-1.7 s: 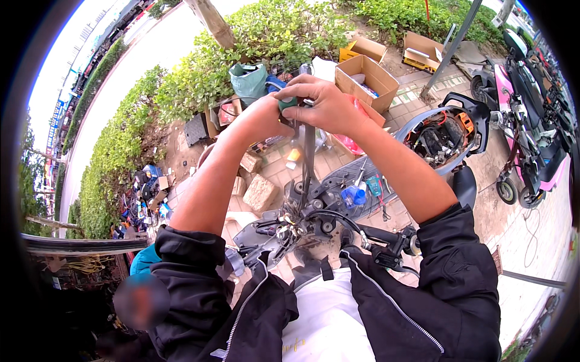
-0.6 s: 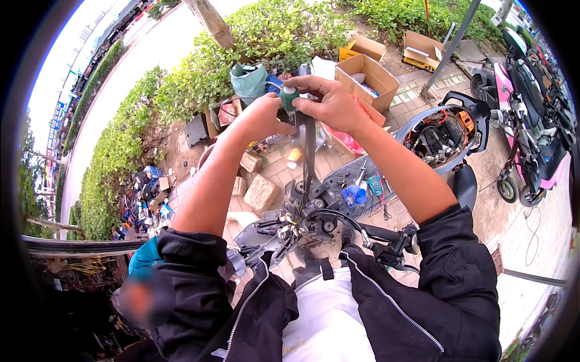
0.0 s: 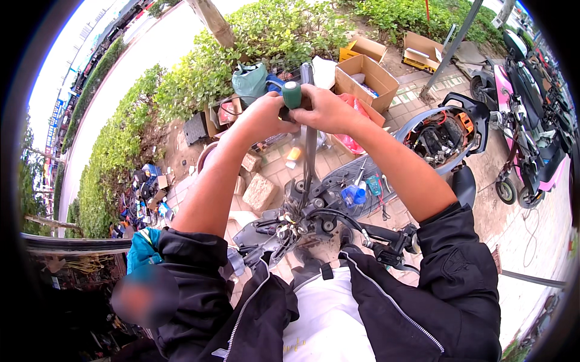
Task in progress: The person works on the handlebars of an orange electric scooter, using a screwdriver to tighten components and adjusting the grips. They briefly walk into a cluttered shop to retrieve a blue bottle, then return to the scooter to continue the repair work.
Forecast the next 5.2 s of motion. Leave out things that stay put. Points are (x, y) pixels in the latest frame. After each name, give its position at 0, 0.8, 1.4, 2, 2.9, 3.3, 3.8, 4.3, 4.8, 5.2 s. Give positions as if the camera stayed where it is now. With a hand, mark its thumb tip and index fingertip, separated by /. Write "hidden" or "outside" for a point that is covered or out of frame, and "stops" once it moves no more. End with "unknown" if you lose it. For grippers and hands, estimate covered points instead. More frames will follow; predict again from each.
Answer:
stubby green screwdriver: (292, 96) (339, 98) (417, 142) (463, 200) hidden hidden hidden (402, 201) (420, 179) (446, 212)
black brake reservoir lid: (285, 114) (303, 116) (389, 160) (446, 204) (390, 189) hidden hidden hidden hidden hidden
left hand: (291, 130)/(293, 109) (305, 137)/(303, 101) (390, 181)/(391, 138) (408, 214)/(400, 193) (378, 259)/(353, 263) (383, 257)/(363, 259) (377, 267)/(356, 263) (388, 237)/(382, 231) (320, 172)/(301, 154) (283, 133)/(278, 106)
right hand: (293, 118)/(294, 104) (320, 111)/(325, 115) (396, 156)/(400, 157) (449, 204)/(452, 207) (392, 189)/(395, 190) (390, 187)/(394, 189) (392, 182)/(394, 182) (394, 204)/(402, 207) (407, 184)/(410, 186) (432, 210)/(434, 212)

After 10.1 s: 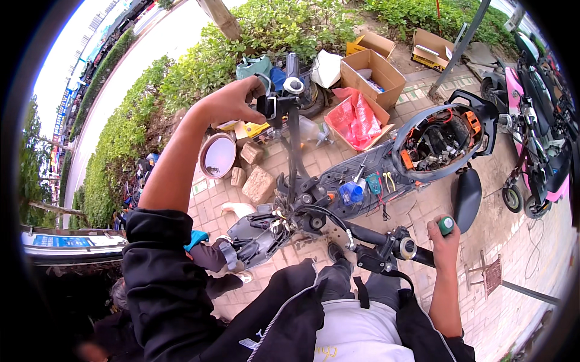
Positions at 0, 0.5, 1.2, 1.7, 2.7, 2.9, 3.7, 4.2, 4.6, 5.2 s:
stubby green screwdriver: (445, 226) (444, 219) (458, 265) (450, 316) (377, 276) (373, 279) (401, 260) (400, 263) stops
black rubber reservoir seal: (261, 105) (249, 94) (449, 154) (479, 239) (360, 237) (355, 236) (371, 246) (376, 252) stops
long teal-handled screwdriver: hidden hidden hidden (458, 296) (394, 263) (388, 260) (397, 252) (397, 256) stops
left hand: (262, 120)/(260, 95) (248, 105)/(251, 84) (445, 173)/(455, 123) (478, 248)/(480, 229) (360, 240)/(359, 235) (355, 239)/(353, 233) (370, 250)/(369, 241) (376, 257)/(374, 246) stops
right hand: (428, 223)/(433, 226) (433, 214)/(438, 207) (457, 267)/(458, 263) (455, 315)/(450, 313) (383, 275)/(383, 274) (377, 276)/(377, 275) (397, 262)/(396, 258) (397, 264)/(396, 260) stops

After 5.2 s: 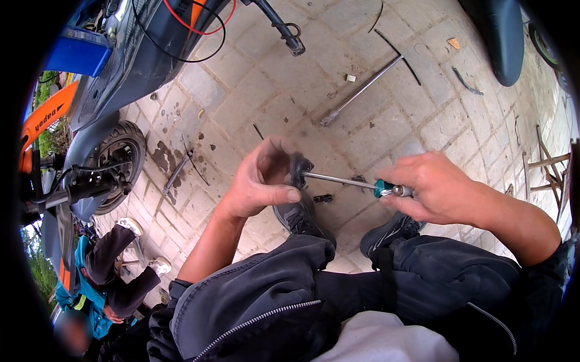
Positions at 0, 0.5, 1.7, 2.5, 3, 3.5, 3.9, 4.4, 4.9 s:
stubby green screwdriver: (401, 191) (409, 191) (406, 187) (397, 195) (399, 193) (401, 188) (434, 137) (442, 147) (436, 154)
black rubber reservoir seal: (299, 170) (273, 157) (283, 169) (287, 169) (290, 166) (283, 167) (267, 139) (203, 112) hidden
long teal-handled screwdriver: (376, 187) (377, 189) (372, 179) (367, 185) (370, 181) (370, 175) (421, 134) (427, 146) (417, 157)
left hand: (298, 202)/(295, 151) (257, 177)/(280, 138) (262, 190)/(296, 149) (265, 187)/(298, 150) (269, 184)/(299, 146) (259, 182)/(296, 146) (267, 153)/(263, 128) (217, 116)/(197, 113) (187, 133)/(186, 135)
right hand: (389, 203)/(388, 188) (395, 211)/(389, 196) (393, 206)/(391, 195) (385, 212)/(385, 200) (387, 210)/(389, 199) (391, 205)/(393, 195) (433, 158)/(432, 149) stops

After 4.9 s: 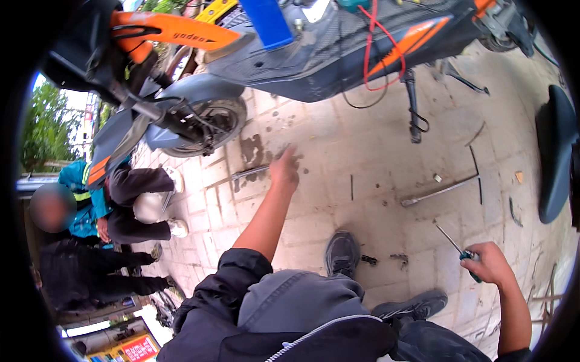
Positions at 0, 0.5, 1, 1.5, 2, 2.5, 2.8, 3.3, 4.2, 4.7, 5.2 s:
stubby green screwdriver: (474, 257) (466, 251) (453, 240) (449, 245) (446, 249) (420, 251) (414, 255) (412, 259) stops
black rubber reservoir seal: hidden hidden hidden (276, 199) (349, 185) (339, 193) (342, 193) (344, 179) hidden hidden (71, 279)
long teal-handled screwdriver: (463, 254) (452, 249) (441, 240) (451, 238) (449, 244) (443, 252) stops
left hand: (293, 146)/(289, 147) (252, 139)/(252, 139) (245, 169)/(252, 166) (275, 203)/(278, 190) (346, 194)/(350, 177) (336, 200)/(341, 185) (339, 200)/(342, 185) (341, 188)/(346, 171) unknown
right hand: (466, 264)/(468, 258) (460, 261)/(463, 254) (450, 251)/(453, 243) (443, 247)/(450, 244) (434, 254)/(439, 251) (410, 259)/(416, 253) (411, 259)/(419, 249) (482, 215)/(485, 205) unknown

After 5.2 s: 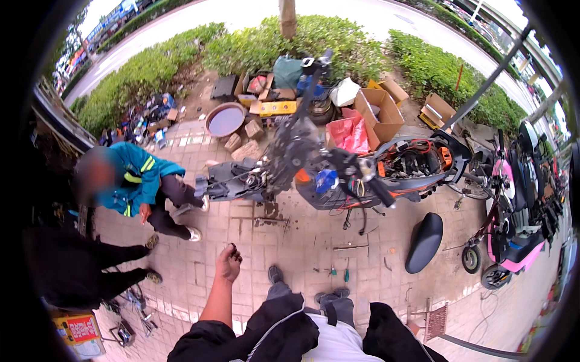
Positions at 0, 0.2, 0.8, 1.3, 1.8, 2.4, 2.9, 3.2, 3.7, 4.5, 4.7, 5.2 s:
black rubber reservoir seal: (233, 250) (211, 254) (193, 259) (229, 286) hidden hidden hidden hidden hidden hidden hidden hidden
pink bubble wrap: (350, 132) (350, 132) (350, 132) (350, 132) (350, 132) (350, 132) (350, 132) (350, 132) (350, 132) (351, 126) (353, 120) (351, 133)
left hand: (230, 248)/(231, 249) (205, 249)/(208, 250) (184, 253)/(188, 254) (225, 273)/(225, 278) (279, 282)/(279, 287) (333, 276)/(335, 281) (389, 312)/(389, 319) (413, 313)/(409, 321) (439, 320)/(429, 330) (449, 324)/(433, 335) (446, 324)/(428, 335) (428, 331)/(414, 335)
right hand: (406, 321)/(405, 323) (404, 330)/(404, 332) (403, 296)/(403, 297) (418, 324)/(416, 326) (470, 259)/(468, 260) (471, 152)/(469, 153) (432, 124)/(430, 125) (401, 126)/(397, 124) (359, 153)/(345, 147) (367, 125)/(363, 125) (370, 121)/(366, 120) (354, 156)/(349, 157)

